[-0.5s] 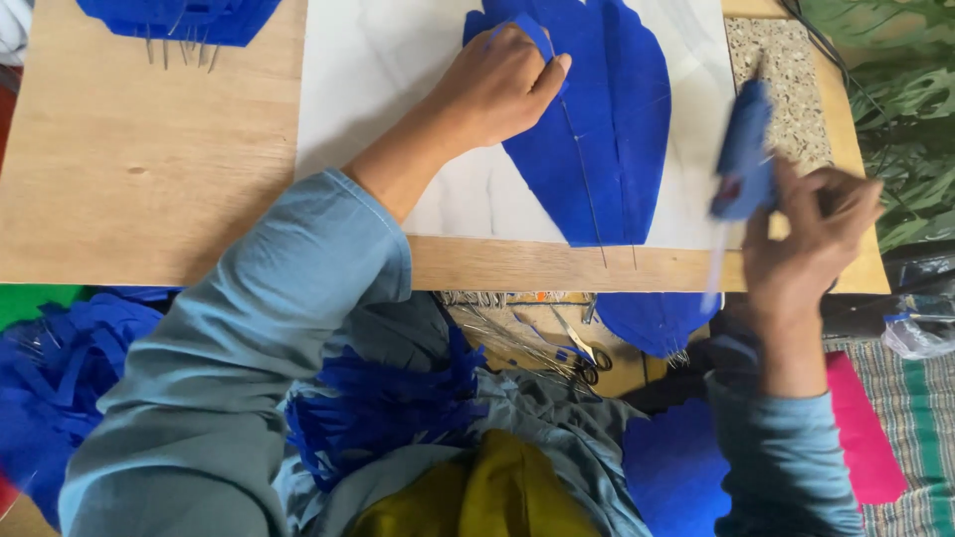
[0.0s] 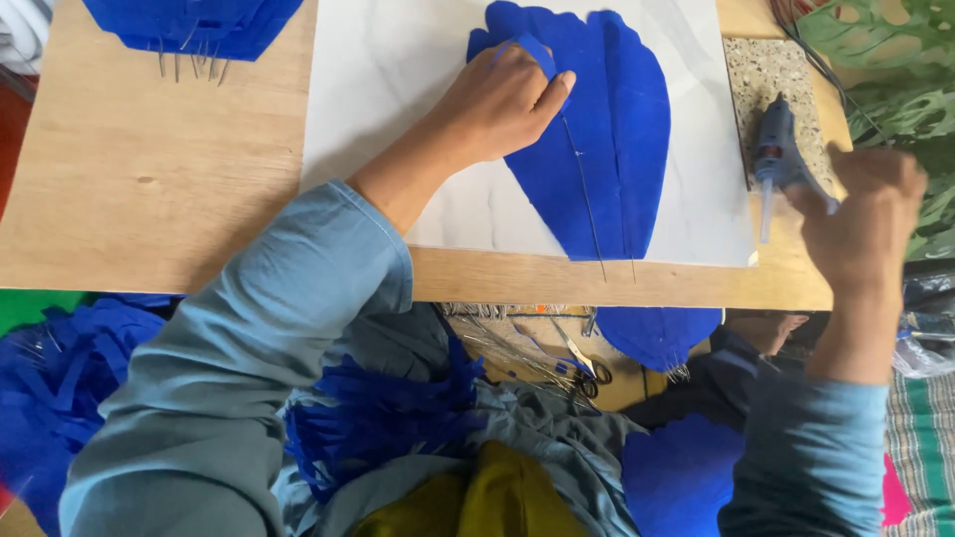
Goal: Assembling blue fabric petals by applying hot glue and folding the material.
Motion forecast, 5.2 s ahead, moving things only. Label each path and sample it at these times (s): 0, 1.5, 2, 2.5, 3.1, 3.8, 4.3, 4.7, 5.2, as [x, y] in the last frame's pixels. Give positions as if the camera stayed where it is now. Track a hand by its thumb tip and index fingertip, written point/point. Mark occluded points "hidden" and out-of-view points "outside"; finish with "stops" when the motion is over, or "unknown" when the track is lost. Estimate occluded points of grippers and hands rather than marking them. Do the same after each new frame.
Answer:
blue hot glue gun: [779, 149] [789, 160] [789, 160] [789, 160] [789, 160] [789, 160] [787, 156] [825, 195] [704, 197]
narrow blue fabric strip: [537, 55] [629, 169] [615, 171] [607, 182] [590, 184] [599, 174] [566, 108] [579, 127] [583, 137]
left hand: [568, 73]/[513, 104] [604, 184]/[563, 112] [607, 188]/[563, 111] [564, 170]/[569, 135] [560, 182]/[576, 167] [597, 169]/[557, 185] [600, 136]/[541, 163] [600, 151]/[554, 172] [598, 162]/[545, 177]
right hand: [792, 195]/[833, 147] [616, 184]/[626, 180] [603, 187]/[610, 185] [600, 200]/[582, 165] [602, 218]/[601, 213] [671, 199]/[663, 189] [788, 195]/[819, 158] [801, 217]/[812, 204] [682, 225]/[707, 237]

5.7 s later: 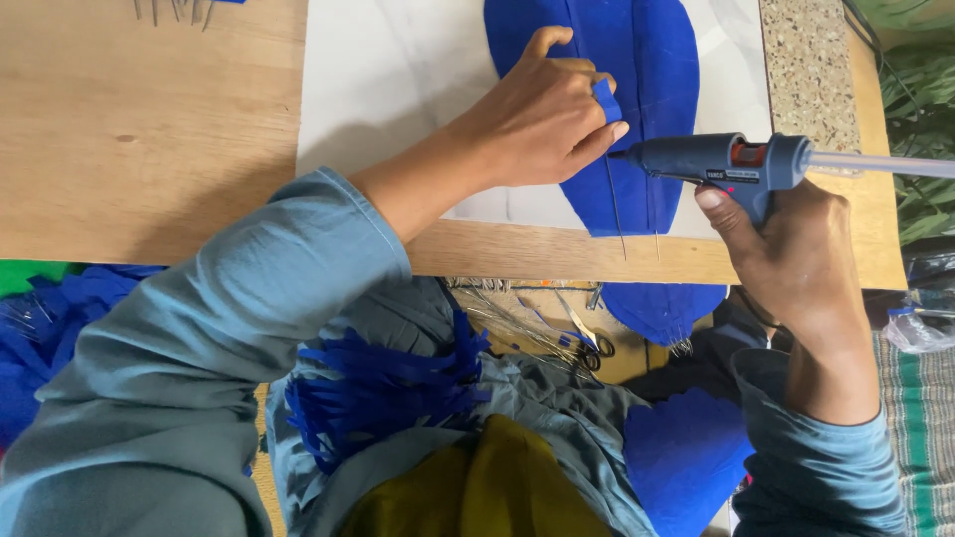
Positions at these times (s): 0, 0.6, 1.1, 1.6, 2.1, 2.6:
blue hot glue gun: [731, 164] [733, 162] [731, 162] [725, 163] [730, 170] [765, 172]
right hand: [708, 193]/[739, 183] [710, 193]/[741, 165] [708, 193]/[742, 192] [701, 195]/[736, 196] [705, 200]/[735, 184] [745, 193]/[721, 202]

